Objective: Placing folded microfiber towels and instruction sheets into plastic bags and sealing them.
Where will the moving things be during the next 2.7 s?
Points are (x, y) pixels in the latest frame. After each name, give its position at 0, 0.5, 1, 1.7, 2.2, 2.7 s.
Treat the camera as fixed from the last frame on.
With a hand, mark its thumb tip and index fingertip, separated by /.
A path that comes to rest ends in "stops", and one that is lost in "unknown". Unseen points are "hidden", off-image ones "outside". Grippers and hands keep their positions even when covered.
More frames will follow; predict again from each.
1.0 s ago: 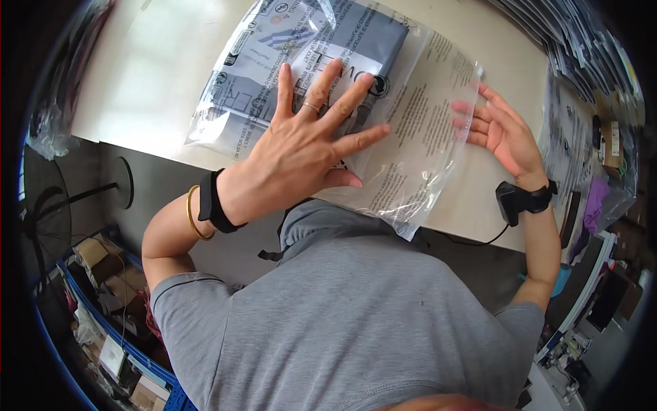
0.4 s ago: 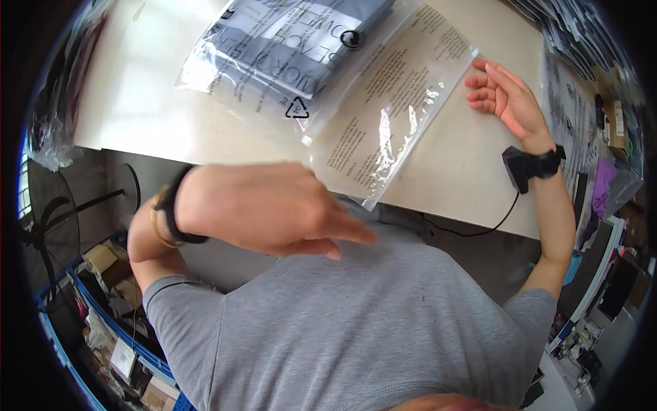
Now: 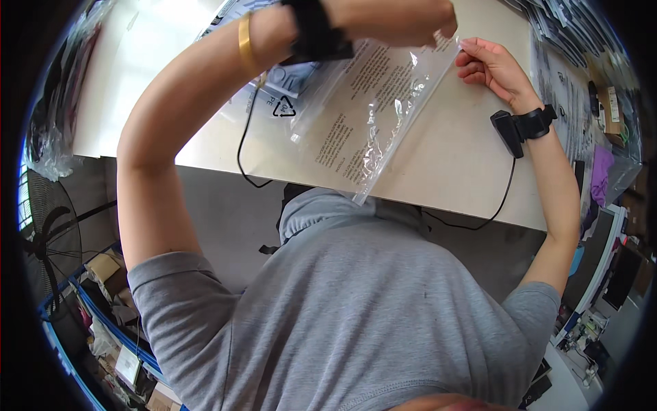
clear zip bag with gray towel: (323, 82) (329, 84) (327, 74) (320, 85) (168, 6) outside
left hand: (428, 40)/(441, 34) (455, 26)/(452, 22) (452, 17)/outside (242, 84)/(272, 91) (85, 38)/(104, 13) outside
right hand: (465, 43)/(457, 51) (454, 54)/(450, 64) (399, 122)/(398, 146) (380, 194)/(348, 187) (473, 133)/(462, 137) (480, 128)/(465, 134)

